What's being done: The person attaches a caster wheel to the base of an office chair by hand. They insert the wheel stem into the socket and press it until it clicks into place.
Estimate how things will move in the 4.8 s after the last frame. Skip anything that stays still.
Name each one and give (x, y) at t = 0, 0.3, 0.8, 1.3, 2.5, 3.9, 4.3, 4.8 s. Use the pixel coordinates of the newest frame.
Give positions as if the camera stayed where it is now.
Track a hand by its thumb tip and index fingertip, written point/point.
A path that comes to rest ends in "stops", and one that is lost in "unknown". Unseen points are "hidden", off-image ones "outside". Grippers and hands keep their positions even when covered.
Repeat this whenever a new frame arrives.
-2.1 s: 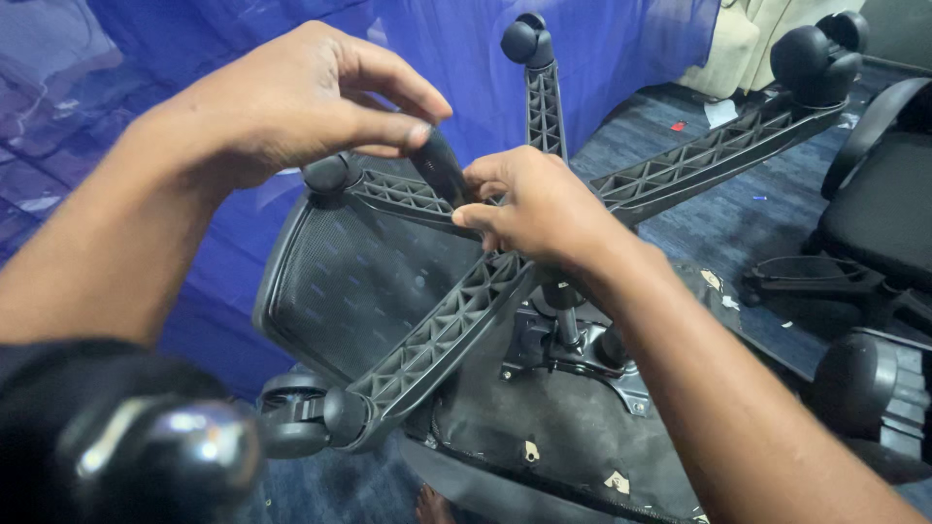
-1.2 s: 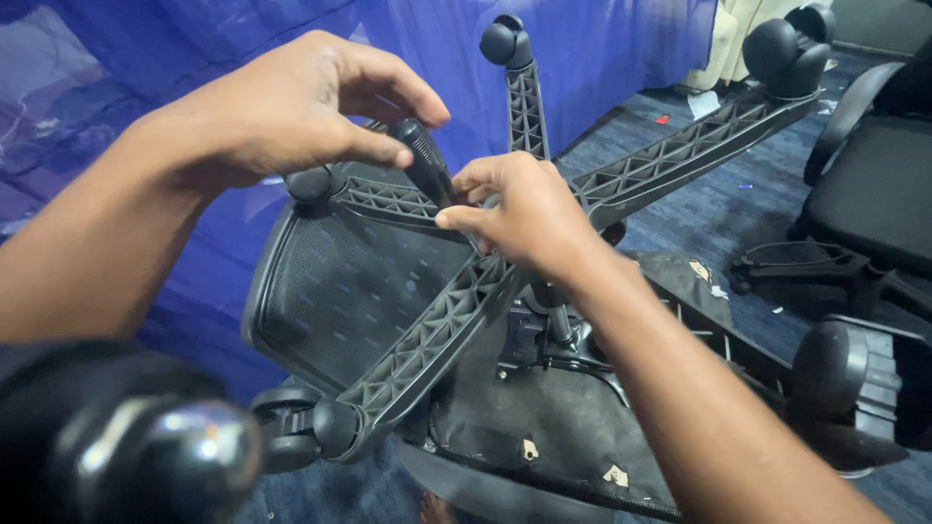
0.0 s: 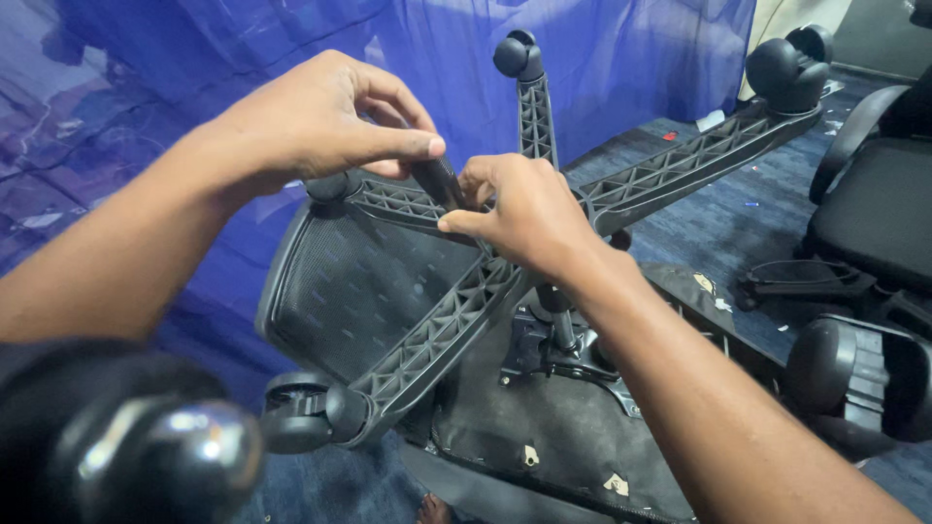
left hand: (424, 154)/(430, 145) (425, 167)/(445, 138) (419, 163)/(451, 130) (419, 172)/(464, 131) (418, 167)/(453, 134) (421, 169)/(424, 146) (428, 158)/(433, 142) (431, 148)/(436, 133)
right hand: (449, 226)/(466, 201) (452, 225)/(456, 210) (468, 218)/(460, 206) (458, 229)/(460, 216) (463, 225)/(464, 209) (448, 224)/(480, 191) (449, 222)/(465, 191) (460, 225)/(465, 206)

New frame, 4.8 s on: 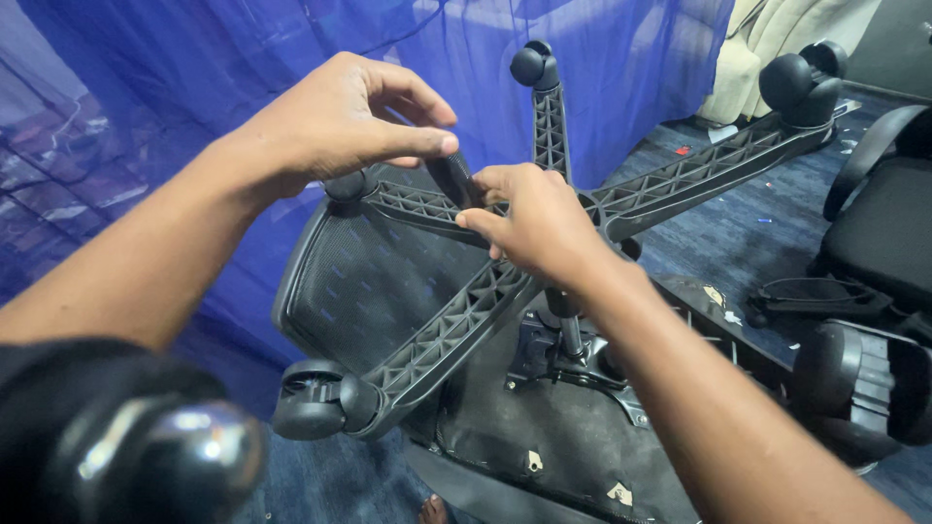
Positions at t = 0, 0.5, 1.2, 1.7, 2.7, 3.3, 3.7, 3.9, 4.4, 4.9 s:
black-handled screwdriver: (451, 175) (449, 171) (455, 183) (459, 181) (466, 114) (436, 157) (428, 163) (424, 157) (412, 158) (410, 153)
left hand: (441, 148)/(445, 134) (440, 144)/(440, 136) (437, 163)/(438, 147) (436, 177)/(472, 144) (405, 175)/(424, 132) (405, 188)/(413, 167) (418, 186)/(409, 155) (415, 187)/(407, 164) (410, 187)/(398, 169) (417, 183)/(404, 171)
right hand: (468, 224)/(473, 205) (467, 218)/(478, 191) (473, 233)/(475, 220) (483, 232)/(477, 201) (452, 162)/(460, 142) (427, 170)/(433, 134) (429, 178)/(425, 138) (421, 169)/(416, 127) (407, 166)/(409, 133) (405, 163)/(410, 130)

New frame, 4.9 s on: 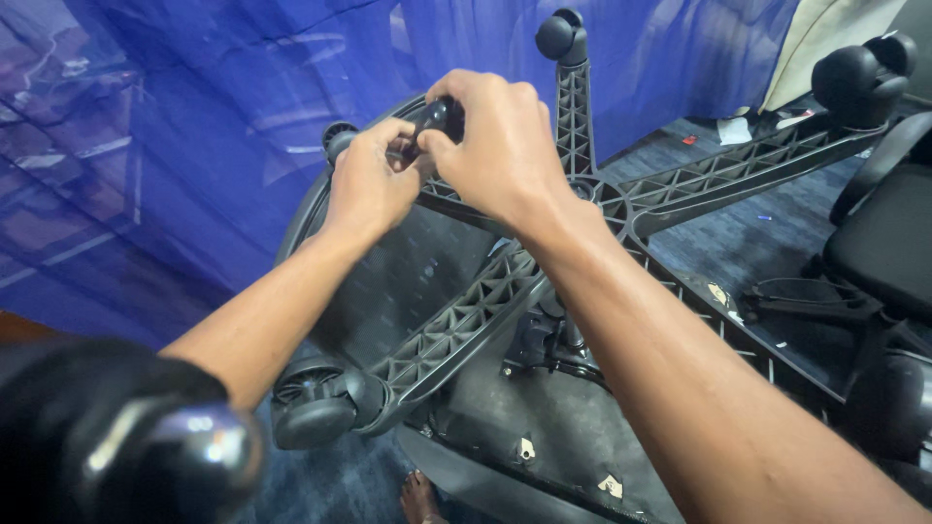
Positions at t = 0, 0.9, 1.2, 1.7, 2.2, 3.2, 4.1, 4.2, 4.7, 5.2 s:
black-handled screwdriver: (433, 125) (426, 148) (428, 160) (431, 157) (426, 166) hidden (445, 178) (443, 177) (434, 175) (414, 182)
left hand: (435, 159)/(421, 145) (425, 170)/(431, 137) (423, 182)/(436, 156) (428, 184)/(428, 149) (430, 189)/(424, 151) (432, 189)/(435, 156) (433, 189)/(439, 159) (426, 193)/(431, 162) (397, 170)/(417, 190) (412, 160)/(418, 177)
right hand: (429, 137)/(437, 98) (436, 131)/(473, 178) (434, 167)/(467, 159) (440, 159)/(471, 149) (434, 141)/(470, 186) (436, 170)/(477, 157) (449, 146)/(454, 207) (435, 187)/(477, 167) (442, 126)/(452, 184) (414, 155)/(463, 182)

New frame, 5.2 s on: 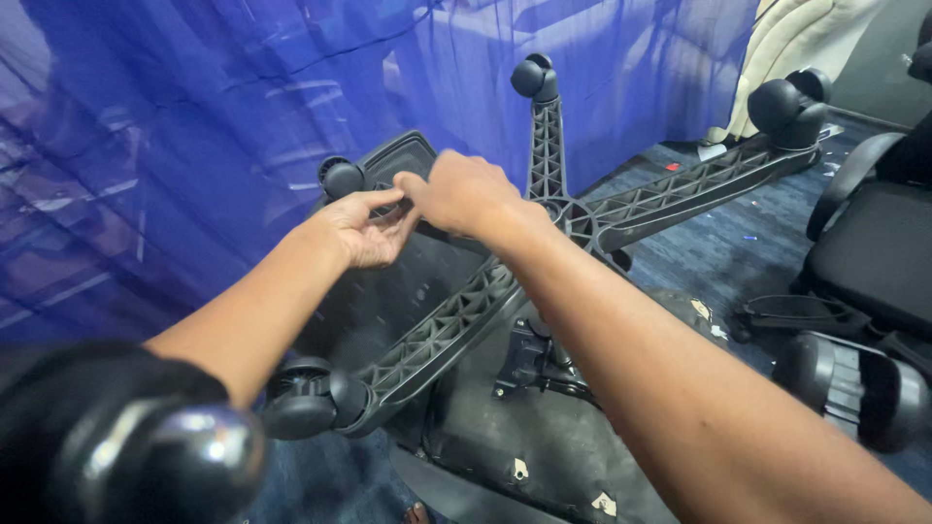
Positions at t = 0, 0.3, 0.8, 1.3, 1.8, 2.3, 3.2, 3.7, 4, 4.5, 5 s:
black-handled screwdriver: (403, 205) (397, 204) (403, 194) (412, 197) (420, 195) (407, 201) (423, 204) (404, 199) (423, 206) (416, 205) (405, 198)
left hand: (402, 186)/(408, 201) (405, 179)/(416, 200) (405, 172)/(416, 194) (415, 171)/(419, 197) (414, 177)/(419, 196) (411, 176)/(415, 194) (405, 189)/(418, 195) (407, 179)/(410, 192) (405, 187)/(414, 199) (403, 187)/(413, 201) (406, 179)/(404, 202)
right hand: (401, 180)/(446, 203) (406, 186)/(442, 192) (414, 183)/(445, 182) (417, 196)/(450, 182) (426, 196)/(458, 185) (416, 198)/(455, 189) (428, 163)/(430, 223) (424, 200)/(446, 200) (419, 174)/(437, 229) (408, 169)/(420, 226) (417, 176)/(447, 197)

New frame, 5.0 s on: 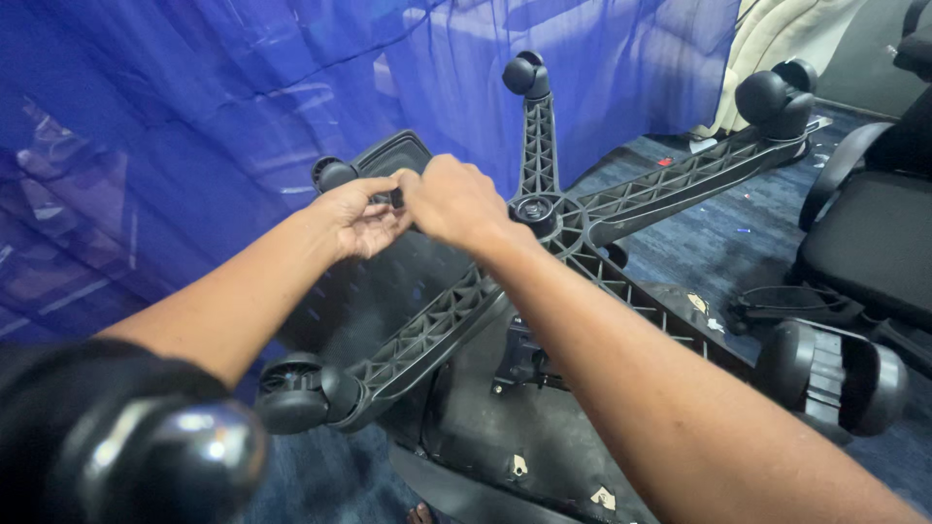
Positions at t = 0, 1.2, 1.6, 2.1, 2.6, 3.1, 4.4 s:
black-handled screwdriver: (396, 198) (455, 185) (455, 185) (468, 177) (457, 187) (443, 179) (435, 173)
left hand: (397, 179)/(396, 202) (460, 204)/(439, 176) (465, 217)/(456, 180) (455, 210)/(447, 192) (444, 209)/(443, 184) (435, 197)/(440, 180) (425, 195)/(423, 163)
right hand: (407, 174)/(437, 195) (455, 150)/(482, 193) (465, 154)/(503, 177) (466, 168)/(494, 166) (454, 147)/(485, 214) (443, 185)/(469, 164) (438, 152)/(476, 159)

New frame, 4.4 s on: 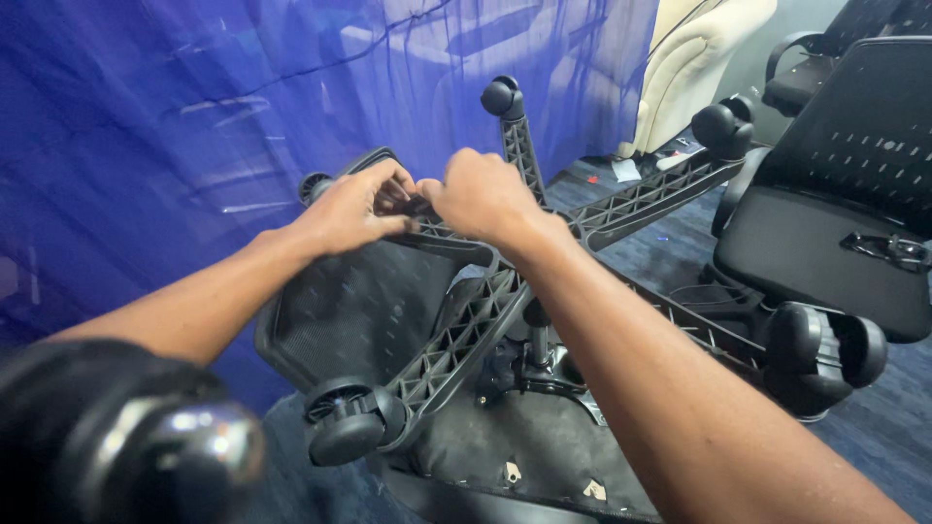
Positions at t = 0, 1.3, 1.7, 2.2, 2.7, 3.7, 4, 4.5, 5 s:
black-handled screwdriver: (419, 207) (377, 212) (381, 213) (396, 220) (411, 226) (403, 221) (401, 211) (429, 222) (429, 221)
left hand: (408, 228)/(405, 196) (394, 231)/(399, 211) (395, 235)/(393, 208) (394, 237)/(399, 221) (401, 247)/(393, 215) (408, 240)/(419, 212) (406, 232)/(414, 214) (408, 233)/(413, 212) (412, 240)/(414, 216)
right hand: (426, 187)/(460, 193) (385, 195)/(436, 208) (389, 188)/(430, 208) (397, 225)/(432, 187) (403, 189)/(439, 234) (405, 200)/(451, 217) (412, 201)/(450, 244) (418, 189)/(437, 242) (431, 182)/(434, 243)

